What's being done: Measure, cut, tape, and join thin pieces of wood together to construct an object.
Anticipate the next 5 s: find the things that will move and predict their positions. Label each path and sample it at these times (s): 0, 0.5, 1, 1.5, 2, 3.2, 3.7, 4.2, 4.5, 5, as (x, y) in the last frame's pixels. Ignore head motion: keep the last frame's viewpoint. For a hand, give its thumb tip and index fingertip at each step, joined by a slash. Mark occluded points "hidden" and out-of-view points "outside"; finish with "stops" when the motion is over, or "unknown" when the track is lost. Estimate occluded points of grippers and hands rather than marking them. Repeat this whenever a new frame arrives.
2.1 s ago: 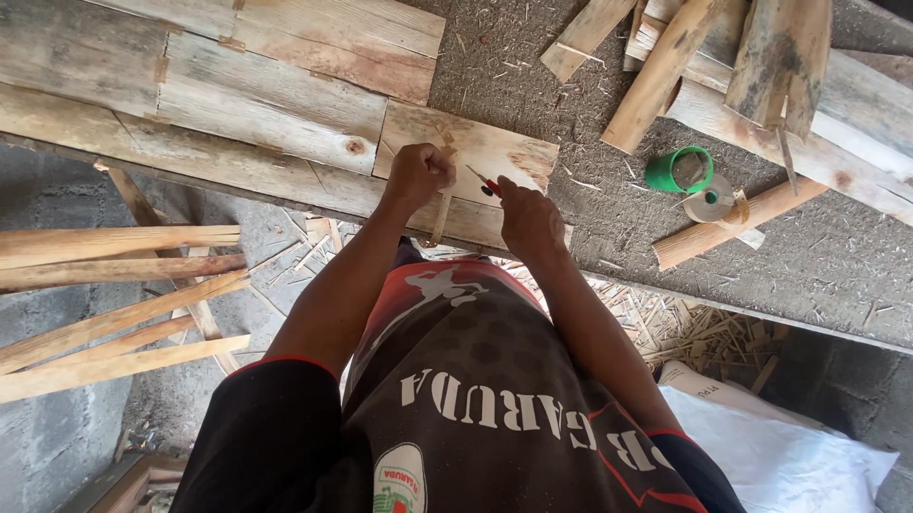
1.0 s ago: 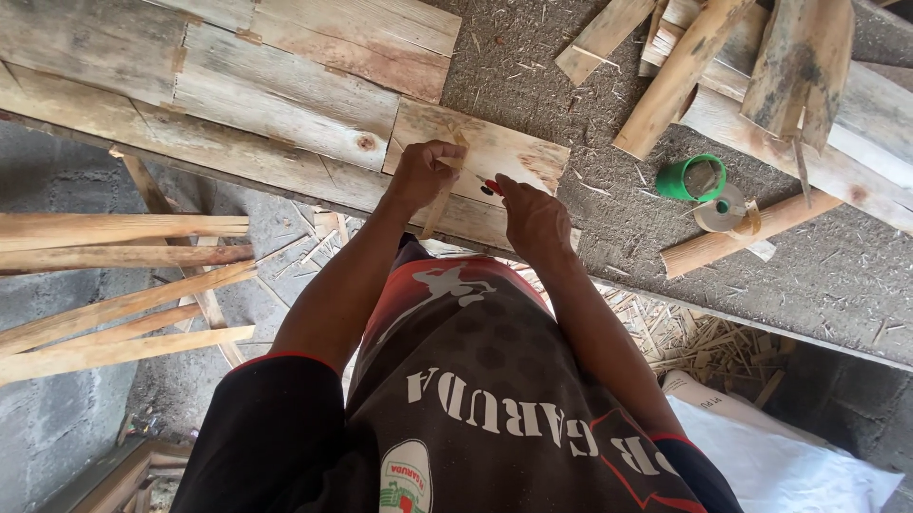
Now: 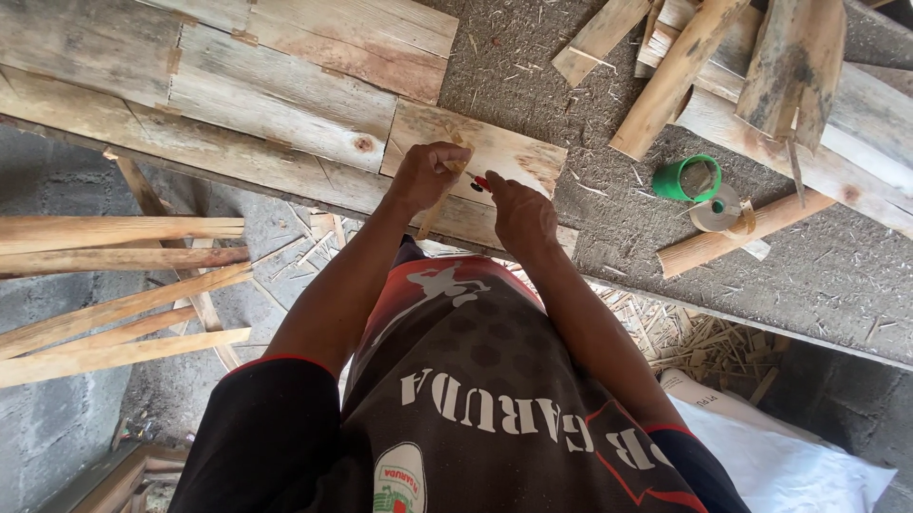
red utility knife: (482, 182) (491, 187) (499, 188) (496, 185) (490, 187) (496, 195) (499, 191) (490, 191) (485, 188) (480, 186)
left hand: (458, 174)/(468, 153) (462, 170)/(458, 146) (460, 175)/(452, 169) (461, 171)/(459, 146) (459, 175)/(469, 155) (468, 170)/(465, 155) (461, 173)/(458, 164) (455, 178)/(462, 160) (458, 177)/(466, 155) (461, 176)/(470, 159)
right hand: (505, 199)/(491, 171) (513, 206)/(505, 187) (516, 206)/(510, 184) (507, 199)/(506, 177) (504, 200)/(496, 178) (515, 215)/(508, 191) (511, 208)/(507, 186) (504, 204)/(497, 181) (500, 200)/(492, 178) (504, 203)/(491, 177)

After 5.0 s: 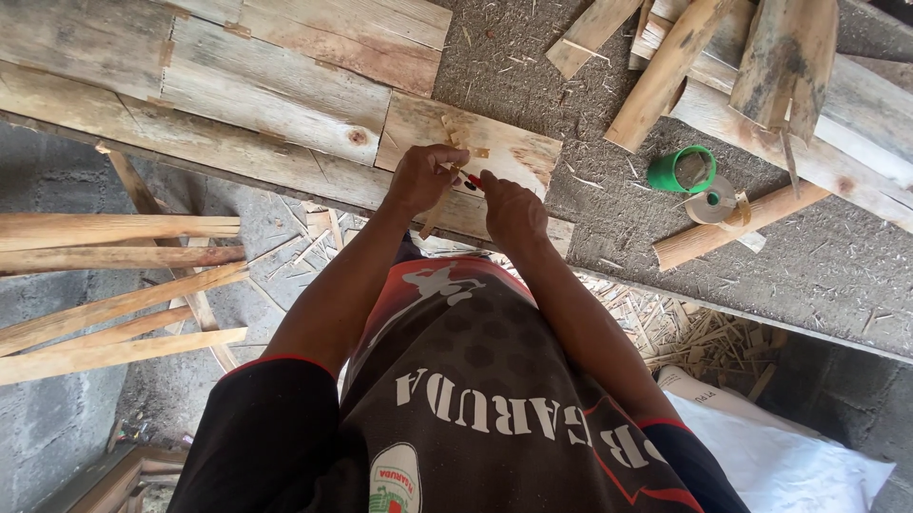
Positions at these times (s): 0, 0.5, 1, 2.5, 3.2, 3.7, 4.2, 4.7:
red utility knife: (475, 181) (488, 186) (498, 181) (485, 180) (490, 186) (499, 186) (500, 184) (498, 177)
left hand: (456, 172)/(465, 155) (453, 166)/(455, 144) (431, 151)/(428, 140) (457, 165)/(466, 150) (458, 161)/(461, 147) (460, 159)/(462, 148) (459, 163)/(454, 145) (457, 167)/(456, 157)
right hand: (499, 198)/(486, 172) (506, 201)/(499, 183) (507, 197)/(507, 179) (497, 194)/(493, 173) (508, 203)/(503, 194) (511, 203)/(509, 183) (511, 199)/(509, 181) (507, 193)/(508, 176)

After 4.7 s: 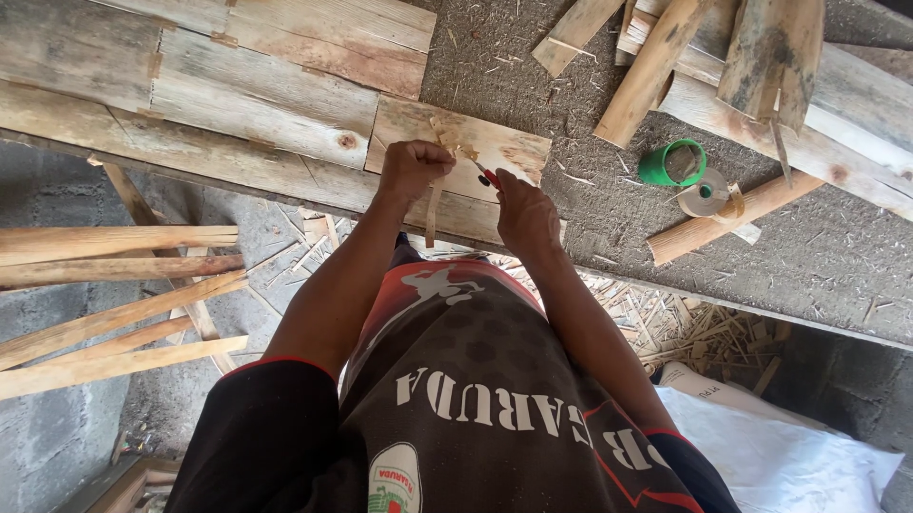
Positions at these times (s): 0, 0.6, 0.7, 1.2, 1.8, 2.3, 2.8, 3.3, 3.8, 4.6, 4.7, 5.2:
left hand: (449, 168)/(448, 158) (446, 159)/(427, 148) (445, 158)/(438, 153) (446, 164)/(448, 145) (450, 166)/(456, 149) (456, 168)/(467, 147) (459, 156)/(455, 142) (450, 165)/(450, 157) (450, 165)/(451, 148) (455, 171)/(463, 155) (457, 173)/(467, 153) (462, 161)/(456, 147)

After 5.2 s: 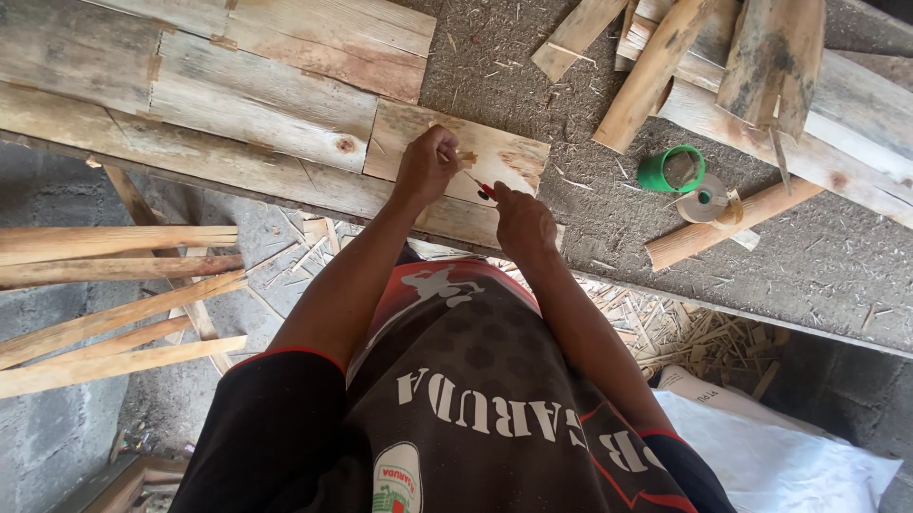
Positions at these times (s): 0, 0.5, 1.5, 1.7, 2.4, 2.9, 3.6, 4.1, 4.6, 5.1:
red utility knife: (486, 190) (491, 184) (479, 186) (478, 186) (482, 189) (490, 192) (501, 167) (512, 157) (481, 187) (474, 185)
strip of brown paper tape: (432, 208) (435, 203) (435, 201) (435, 201) (441, 205) (440, 202) (470, 189) (477, 188) (446, 183) (446, 178)
left hand: (461, 162)/(455, 148) (453, 169)/(455, 160) (451, 175)/(462, 154) (451, 175)/(461, 155) (459, 169)/(467, 146) (461, 164)/(454, 159) (472, 178)/(458, 125) (474, 198)/(475, 195) (451, 173)/(459, 155) (453, 172)/(462, 155)
right hand: (502, 205)/(496, 186) (502, 199)/(502, 182) (492, 201)/(486, 177) (491, 201)/(486, 178) (503, 204)/(495, 185) (507, 208)/(498, 186) (485, 185)/(491, 169) (490, 175)/(500, 159) (490, 196)/(486, 179) (485, 198)/(482, 182)

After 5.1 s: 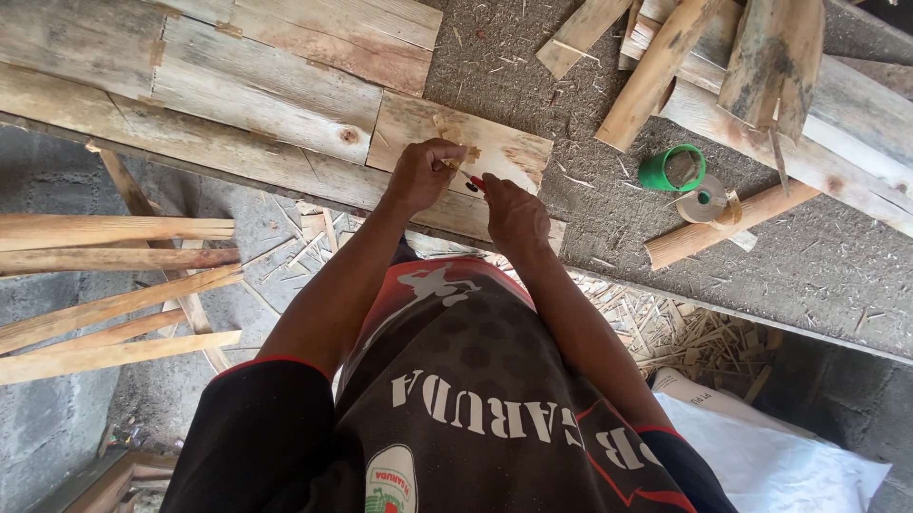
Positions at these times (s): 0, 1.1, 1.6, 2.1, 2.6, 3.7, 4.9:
red utility knife: (476, 182) (503, 164) (509, 159) (482, 184) (477, 188) (494, 182) (484, 185)
strip of brown paper tape: (448, 175) (478, 187) (464, 196) (449, 177) stops
left hand: (455, 169)/(464, 153) (487, 184)/(477, 128) (472, 188)/(477, 179) (449, 173)/(460, 154) (457, 178)/(472, 157) (451, 154)/(445, 146) (450, 172)/(458, 153)
right hand: (487, 195)/(484, 179) (483, 183)/(493, 171) (492, 173)/(501, 165) (489, 195)/(486, 178) (493, 202)/(489, 195) (501, 196)/(500, 180) (494, 194)/(491, 179)

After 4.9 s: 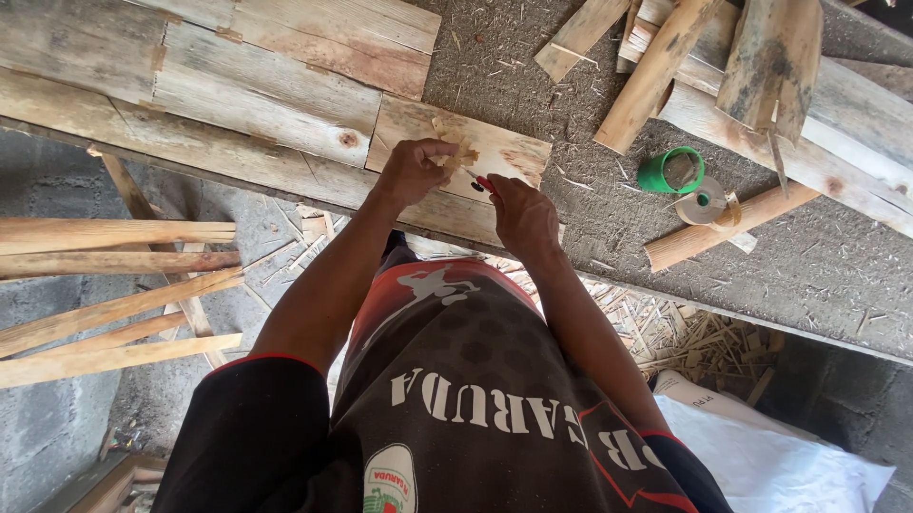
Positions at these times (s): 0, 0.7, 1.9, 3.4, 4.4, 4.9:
red utility knife: (482, 182) (479, 184) (594, 188) (671, 238) stops
strip of brown paper tape: (448, 170) (451, 170) hidden (666, 223) (700, 218) (702, 191)
left hand: (449, 170)/(457, 151) (453, 171)/(461, 156) (462, 159)/(465, 135) (662, 213)/(660, 199) (694, 207)/(695, 200) (703, 184)/(706, 170)
right hand: (492, 192)/(489, 176) (490, 196)/(487, 181) (589, 200)/(599, 185) (690, 227)/(680, 218) (712, 223)/(714, 210) (706, 193)/(709, 192)

